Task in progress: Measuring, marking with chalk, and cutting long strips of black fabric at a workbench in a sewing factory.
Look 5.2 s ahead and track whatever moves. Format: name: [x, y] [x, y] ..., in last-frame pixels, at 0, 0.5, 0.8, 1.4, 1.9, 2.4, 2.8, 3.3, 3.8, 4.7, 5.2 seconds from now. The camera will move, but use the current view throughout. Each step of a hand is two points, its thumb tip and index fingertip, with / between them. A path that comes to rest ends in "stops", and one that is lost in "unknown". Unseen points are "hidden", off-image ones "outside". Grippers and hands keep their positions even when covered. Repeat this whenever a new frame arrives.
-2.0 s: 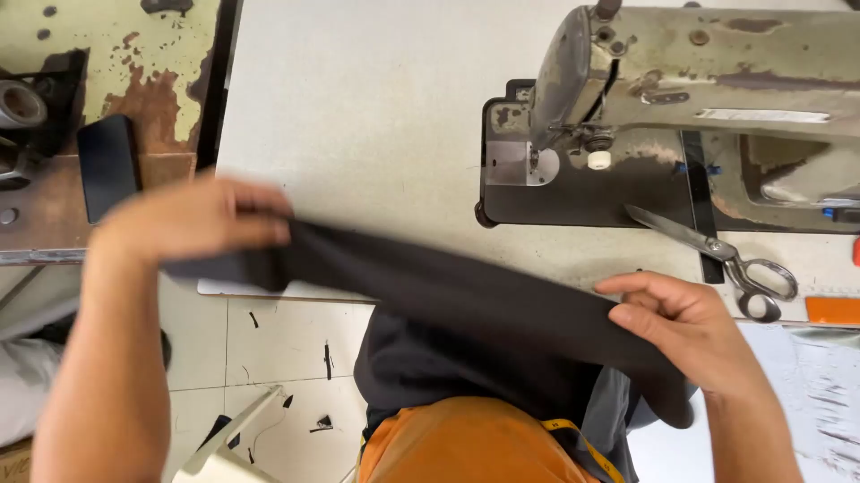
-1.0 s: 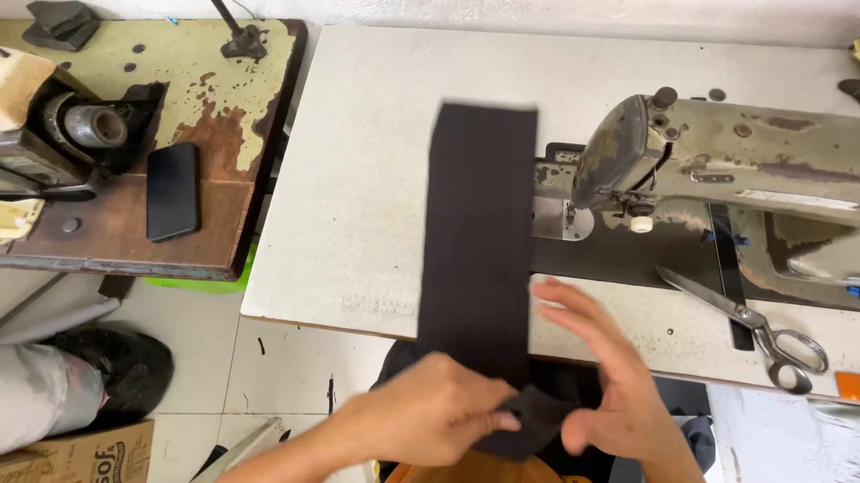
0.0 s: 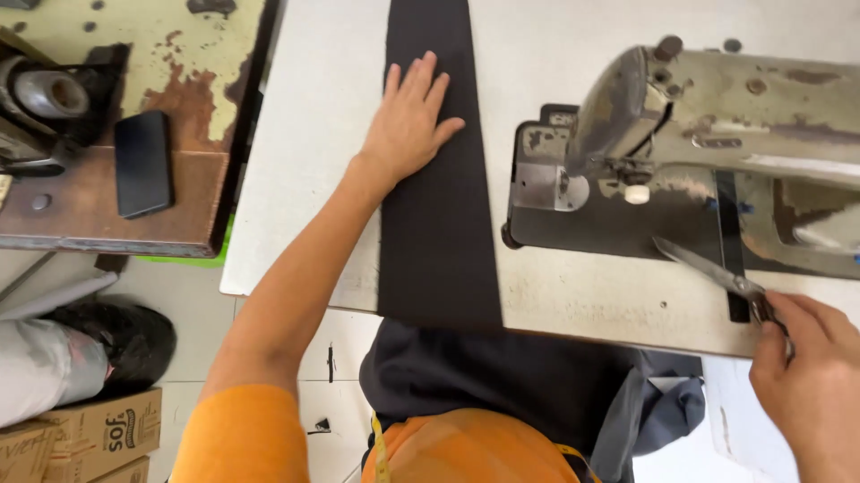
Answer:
long black fabric strip: [435, 168] [426, 161] [432, 149] [437, 164] [437, 159] [436, 163] [444, 182] [443, 177] [450, 223] [461, 239] [451, 279]
large metal tailor's scissors: [746, 288] [741, 296] [732, 308] [523, 400] [509, 358] [502, 351] [505, 354] [505, 341] [504, 345] [510, 338] [506, 337]
left hand: [460, 132]/[447, 86] [470, 181]/[455, 138] [471, 232]/[466, 201] [477, 268]/[467, 220] [479, 275]/[468, 226] [478, 290]/[469, 243] [487, 314]/[474, 260] [472, 291]/[461, 242] [479, 334]/[471, 285] [486, 326]/[479, 280] [483, 295]/[473, 245]
right hand: [773, 321]/[769, 293] [774, 347]/[782, 311] [753, 364]/[754, 345] [561, 448]/[530, 474] [562, 389]/[508, 423] [542, 378]/[505, 417] [540, 379]/[502, 416] [532, 366]/[499, 403] [521, 364]/[505, 402] [532, 358]/[513, 397] [525, 360]/[513, 399]

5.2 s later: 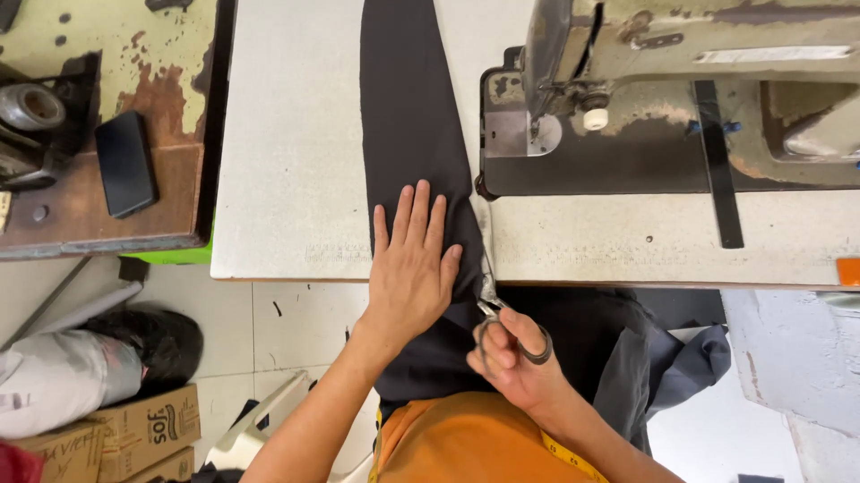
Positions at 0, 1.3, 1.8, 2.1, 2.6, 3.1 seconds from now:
long black fabric strip: [425, 235] [434, 278] [432, 288] [428, 292] [429, 304] [430, 319]
large metal tailor's scissors: [488, 288] [492, 287] [487, 290] [486, 309] [487, 294] [486, 288]
left hand: [458, 248]/[443, 199] [466, 276]/[452, 232] [463, 253]/[445, 201] [452, 227]/[440, 180] [462, 260]/[448, 208] [463, 242]/[450, 191]
right hand: [507, 309]/[498, 347] [510, 304]/[496, 342] [516, 310]/[494, 352] [521, 329]/[497, 372] [520, 310]/[486, 351] [517, 307]/[483, 350]

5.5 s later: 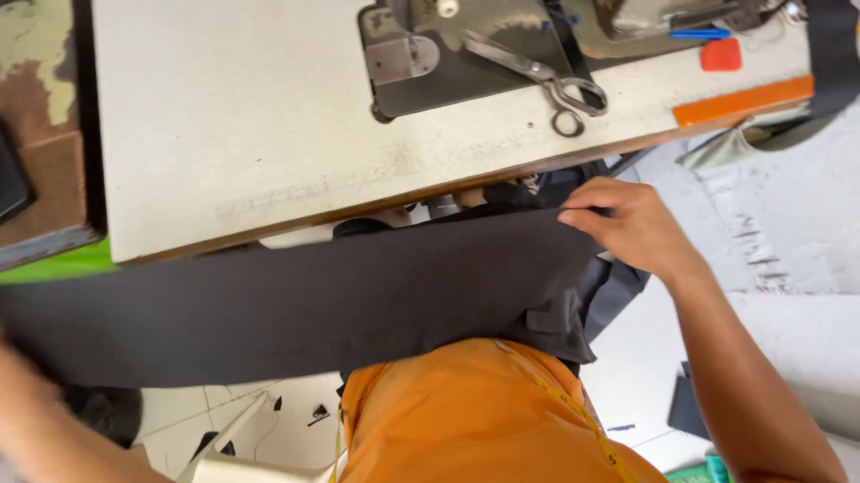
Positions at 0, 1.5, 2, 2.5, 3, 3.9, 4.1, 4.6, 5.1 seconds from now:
long black fabric strip: [302, 306] [314, 188] [372, 195] [372, 177] [368, 175] [377, 177] [388, 179] [390, 170] [385, 167]
large metal tailor's scissors: [540, 72] [540, 72] [540, 72] [540, 72] [540, 72] [540, 72] [540, 72] [548, 61] [560, 59]
right hand: [563, 215]/[564, 219] [368, 257]/[372, 233] [420, 235]/[407, 234] [427, 226]/[423, 183] [423, 229]/[412, 186] [429, 121]/[423, 112] [418, 57]/[425, 46] [450, 47]/[457, 37] [408, 125]/[402, 82]

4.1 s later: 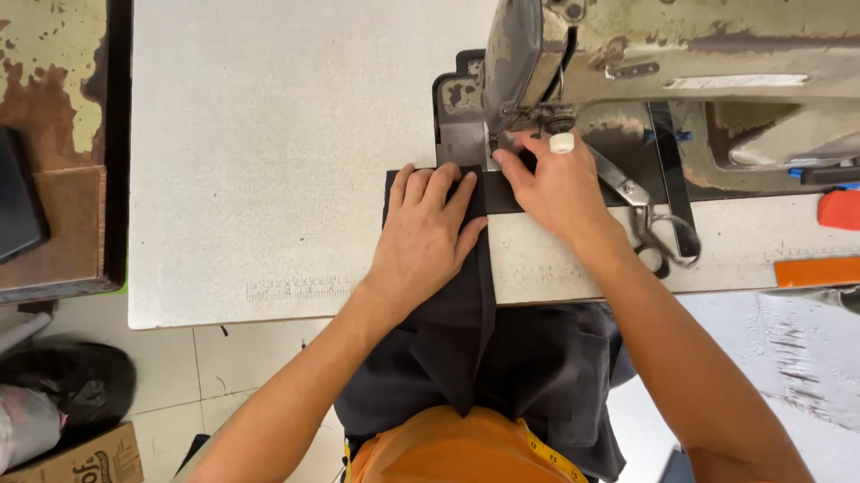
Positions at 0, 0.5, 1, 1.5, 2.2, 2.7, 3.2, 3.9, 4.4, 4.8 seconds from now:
long black fabric strip: [447, 295] [451, 285] [448, 284] [449, 280] [453, 270] [454, 295] [454, 308] [459, 316] stops
large metal tailor's scissors: [634, 195] [650, 179] [662, 176] stops
left hand: [485, 216]/[471, 176] [490, 209]/[479, 168] [469, 202]/[462, 159] [491, 216]/[483, 166] [491, 205]/[484, 156] [480, 289]/[478, 266] [496, 359]/[487, 370] [505, 272]/[500, 256] [515, 265]/[505, 211] [512, 275]/[505, 219]
right hand: [504, 154]/[514, 142] [540, 142]/[551, 134] [481, 239]/[483, 187] [489, 226]/[487, 176] [505, 148]/[529, 140] [494, 339]/[500, 318] [504, 410]/[506, 413] [509, 322]/[498, 311] [513, 327]/[501, 319] [516, 328]/[506, 319]

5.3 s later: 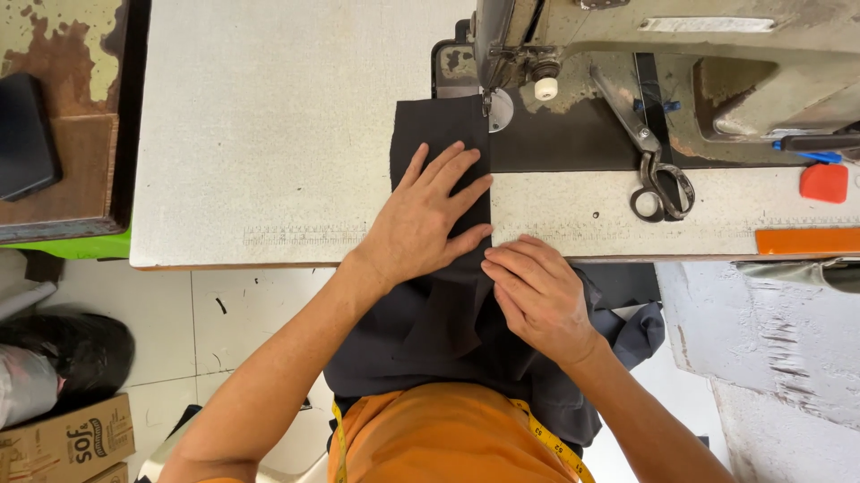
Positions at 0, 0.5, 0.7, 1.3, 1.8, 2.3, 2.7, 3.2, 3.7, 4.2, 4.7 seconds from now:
long black fabric strip: [443, 262] [441, 248] [442, 245] [441, 205] [439, 179] [440, 142] [437, 159] [443, 172] [444, 162] [442, 145] [440, 119]
left hand: [492, 230]/[490, 180] [491, 233]/[492, 184] [490, 234]/[490, 182] [490, 188]/[476, 126] [489, 149]/[470, 84] [457, 211]/[449, 189] [464, 319]/[455, 321] [482, 350]/[472, 348] [486, 231]/[487, 211] [490, 245]/[479, 185] [490, 205]/[480, 144]
right hand: [492, 273]/[481, 263] [491, 267]/[479, 254] [492, 266]/[479, 253] [490, 239]/[481, 214] [492, 205]/[480, 173] [496, 177]/[479, 143] [497, 188]/[477, 157] [493, 281]/[477, 273] [488, 287]/[475, 276] [489, 286]/[476, 270] [486, 244]/[476, 226]

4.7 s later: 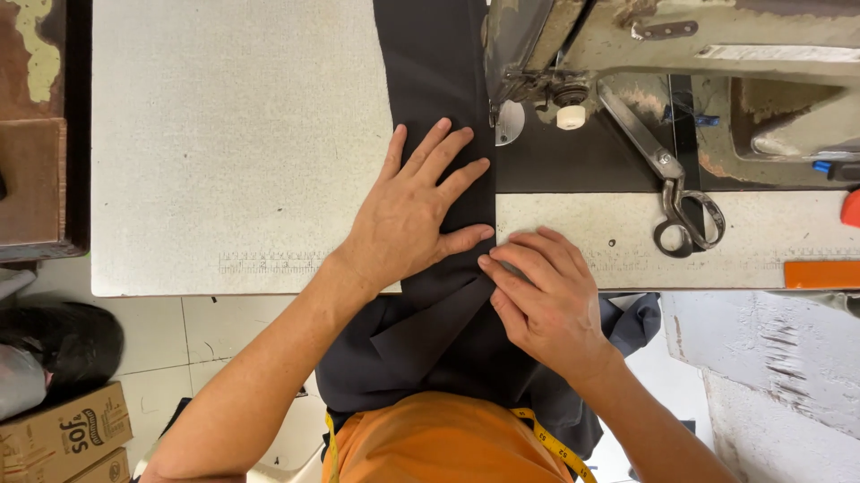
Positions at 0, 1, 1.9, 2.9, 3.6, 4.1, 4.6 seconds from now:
long black fabric strip: [441, 134] [446, 107] [448, 172] [450, 134] [449, 102] [448, 90] [453, 142]
left hand: [496, 234]/[486, 162] [494, 150]/[479, 83] [492, 375]/[481, 384] [501, 242]/[474, 156] [499, 172]/[473, 85] [490, 182]/[465, 161] [506, 366]/[486, 379]
right hand: [490, 279]/[479, 258] [508, 223]/[490, 185] [497, 314]/[475, 302] [493, 300]/[480, 274] [504, 261]/[484, 214] [515, 231]/[488, 184] [501, 311]/[471, 288]

